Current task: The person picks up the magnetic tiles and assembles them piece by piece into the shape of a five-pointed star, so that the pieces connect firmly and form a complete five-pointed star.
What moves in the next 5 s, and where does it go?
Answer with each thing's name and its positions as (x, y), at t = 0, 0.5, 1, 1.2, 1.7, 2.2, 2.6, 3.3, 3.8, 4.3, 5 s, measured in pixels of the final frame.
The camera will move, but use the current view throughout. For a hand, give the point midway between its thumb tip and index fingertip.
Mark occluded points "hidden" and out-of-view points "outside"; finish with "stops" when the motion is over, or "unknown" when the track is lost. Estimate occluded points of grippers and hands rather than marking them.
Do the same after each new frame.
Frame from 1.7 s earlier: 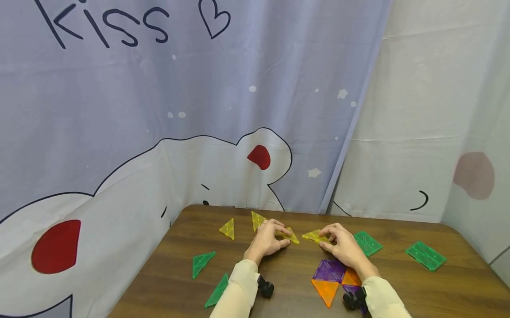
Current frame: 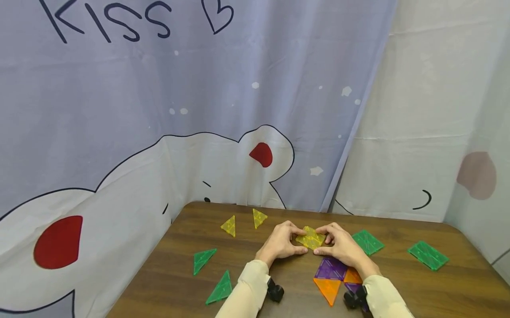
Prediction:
yellow triangular magnetic tile: (229, 226) (229, 226) (229, 226) (229, 226) (229, 226) (235, 227) (238, 229) (247, 236) (249, 237) (254, 244) (254, 247)
yellow triangular magnetic tile: (258, 217) (258, 217) (258, 217) (258, 217) (258, 217) (259, 217) (260, 226) (262, 241) (261, 243) stops
left hand: (303, 240) (287, 220) (245, 221) (234, 225) (227, 233) (231, 237) (234, 238) (242, 244) (243, 245) (246, 249) (246, 250)
right hand: (311, 239) (316, 221) (278, 217) (265, 220) (257, 229) (252, 234) (255, 235) (255, 240) (254, 243) (253, 244) (250, 246)

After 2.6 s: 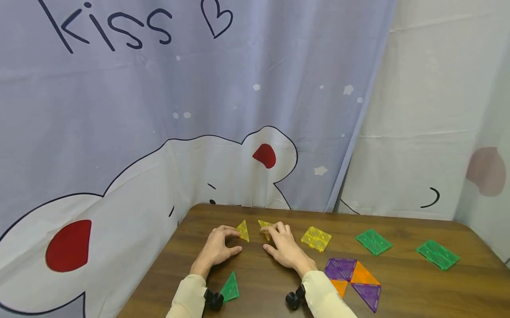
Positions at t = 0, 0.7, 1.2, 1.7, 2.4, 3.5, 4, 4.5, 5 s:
yellow triangular magnetic tile: (243, 231) (252, 238) (254, 239) (259, 246) (259, 249) stops
yellow triangular magnetic tile: (265, 227) (267, 242) (266, 245) stops
green triangular magnetic tile: (204, 262) (204, 262) (204, 262) (204, 262) (204, 262) (204, 262) (204, 262) (211, 266) (214, 273)
left hand: (240, 240) (247, 246) (248, 246) (251, 251) (251, 252) (244, 234) (218, 242) (212, 262) (215, 270)
right hand: (260, 236) (260, 241) (259, 245) (258, 245) (256, 247) (262, 231) (253, 244) (238, 267) (229, 286)

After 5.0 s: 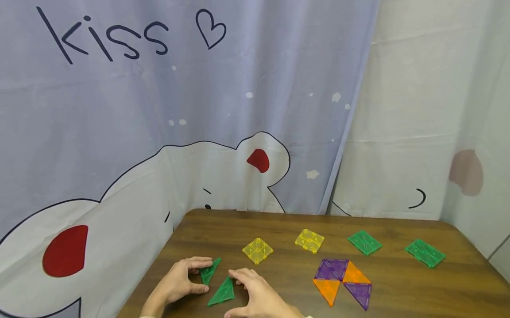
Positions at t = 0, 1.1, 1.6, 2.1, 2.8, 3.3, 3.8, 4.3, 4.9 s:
green triangular magnetic tile: (209, 271) (215, 286) stops
left hand: (210, 274) (221, 284) (223, 284) (222, 285) (223, 276) (262, 260) (300, 273) (312, 278) (315, 281)
right hand: (225, 288) (224, 289) (224, 289) (225, 289) (229, 281) (294, 254) (358, 266) (357, 280) (352, 283)

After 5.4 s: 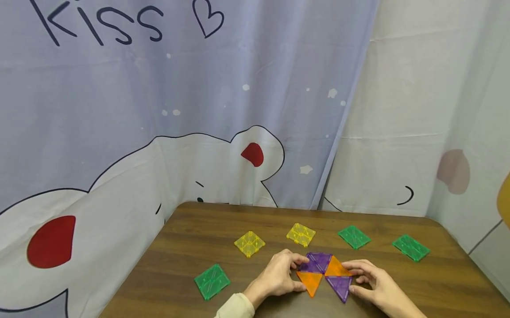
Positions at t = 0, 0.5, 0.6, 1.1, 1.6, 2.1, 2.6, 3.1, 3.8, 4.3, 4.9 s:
left hand: (305, 273) (304, 273) (304, 273) (304, 269) (306, 265) (313, 281) (315, 280) (315, 282) (306, 267) (305, 263) (304, 271)
right hand: (342, 273) (340, 266) (341, 268) (342, 274) (343, 274) (342, 277) (343, 276) (342, 276) (342, 273) (332, 274) (329, 277)

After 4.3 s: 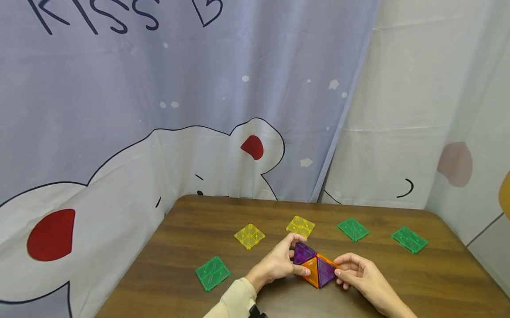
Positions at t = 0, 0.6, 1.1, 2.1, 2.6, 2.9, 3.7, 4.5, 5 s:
purple and orange magnetic tile assembly: (316, 262) (318, 270) (318, 272) (317, 273) (314, 275) (313, 278) (311, 283) stops
green square of two magnetic triangles: (410, 239) (410, 239) (410, 239) (408, 239) (394, 249) (379, 257) (346, 258) (337, 258) (337, 257)
left hand: (304, 255) (303, 262) (305, 266) (303, 268) (301, 269) (299, 269) (311, 253) (320, 254) (321, 251)
right hand: (331, 265) (328, 269) (333, 264) (410, 238) (393, 246) (379, 253) (336, 255) (331, 258) (330, 257)

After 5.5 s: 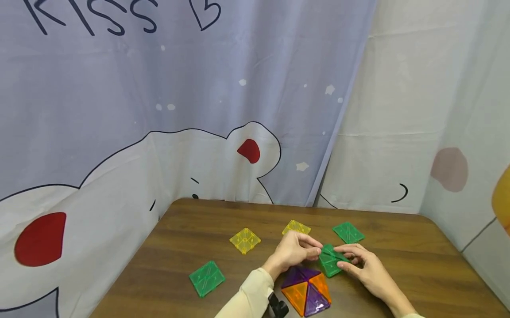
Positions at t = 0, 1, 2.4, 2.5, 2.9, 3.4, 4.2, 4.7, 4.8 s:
purple and orange magnetic tile assembly: (307, 288) (307, 288) (305, 271) (305, 271) (304, 270) (306, 283) (308, 295) stops
green square of two magnetic triangles: (332, 260) (332, 260) (325, 268) (325, 268) (325, 269) (328, 286) (334, 301) stops
green square of two magnetic triangles: (348, 233) (348, 233) (348, 233) (348, 233) (348, 233) (348, 233) (339, 246) (334, 253) (331, 255)
left hand: (318, 248) (309, 265) (306, 269) (305, 269) (301, 268) (302, 281) (305, 257) (314, 245) (314, 247)
right hand: (332, 254) (341, 253) (332, 260) (333, 261) (342, 247) (353, 235) (337, 243) (337, 248) (334, 249)

